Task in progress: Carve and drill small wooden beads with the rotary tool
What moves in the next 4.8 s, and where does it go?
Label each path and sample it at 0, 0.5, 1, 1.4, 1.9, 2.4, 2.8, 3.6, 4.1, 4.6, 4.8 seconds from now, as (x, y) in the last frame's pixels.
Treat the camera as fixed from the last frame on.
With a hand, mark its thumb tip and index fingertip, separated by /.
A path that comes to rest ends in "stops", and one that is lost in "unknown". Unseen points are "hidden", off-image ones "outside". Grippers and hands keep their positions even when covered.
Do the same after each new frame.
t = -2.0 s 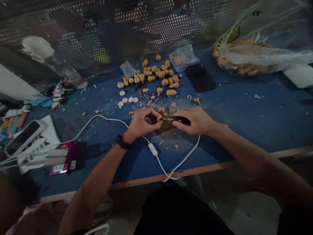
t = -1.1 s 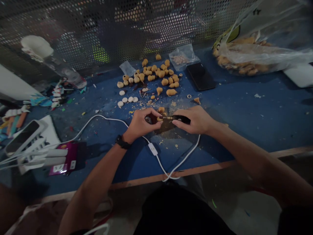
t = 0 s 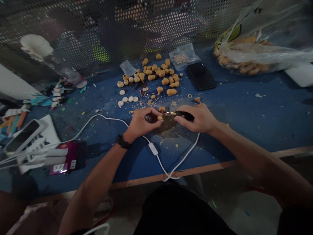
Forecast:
small wooden bead: (160, 117) (161, 118) (161, 118) (166, 122) (168, 121) (170, 119) (166, 117) (168, 117) stops
left hand: (162, 121)/(160, 119) (164, 121)/(162, 118) (164, 121)/(161, 118) (165, 124)/(166, 121) (167, 124)/(168, 121) (170, 120)/(167, 119) (168, 119)/(168, 114) (170, 124)/(168, 115) (168, 118)/(167, 117) stops
right hand: (176, 118)/(176, 116) (175, 122)/(177, 121) (175, 120)/(177, 119) (166, 123)/(176, 122) (169, 123)/(171, 121) (170, 122)/(171, 118) (172, 117)/(172, 117) (170, 121)/(170, 116) (171, 121)/(169, 116) (169, 123)/(170, 117) (169, 123)/(171, 116)

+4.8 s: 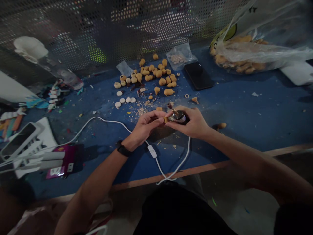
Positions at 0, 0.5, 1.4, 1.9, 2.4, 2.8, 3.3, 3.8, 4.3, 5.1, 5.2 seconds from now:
small wooden bead: (165, 120) (155, 112) (156, 113) (157, 114) (159, 114) (160, 115) stops
left hand: (165, 119)/(166, 117) (154, 110)/(152, 111) (156, 113)/(155, 111) (157, 114)/(153, 113) (159, 115)/(154, 114) (159, 115)/(155, 114) (160, 116)/(155, 115) stops
right hand: (166, 124)/(168, 117) (170, 119)/(169, 117) (170, 124)/(169, 120) (173, 123)/(173, 118) (174, 121)/(175, 116) stops

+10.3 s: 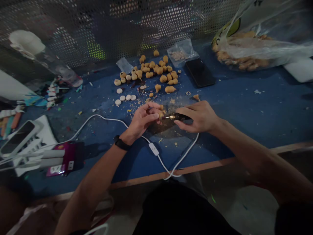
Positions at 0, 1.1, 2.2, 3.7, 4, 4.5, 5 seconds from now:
black rotary tool: (182, 117) (183, 116) (183, 116) (183, 116) (182, 114) (182, 114) (185, 110)
small wooden bead: (161, 115) (161, 115) (161, 116) (160, 116) (158, 112) stops
left hand: (161, 115)/(159, 109) (161, 116)/(159, 109) (161, 116)/(159, 109) (160, 116)/(160, 108) (158, 111)/(158, 109) stops
right hand: (176, 120)/(176, 114) (176, 120)/(176, 114) (176, 119)/(176, 114) (176, 119)/(176, 114) (175, 117)/(178, 111) (176, 117)/(177, 110) (176, 113)/(179, 109)

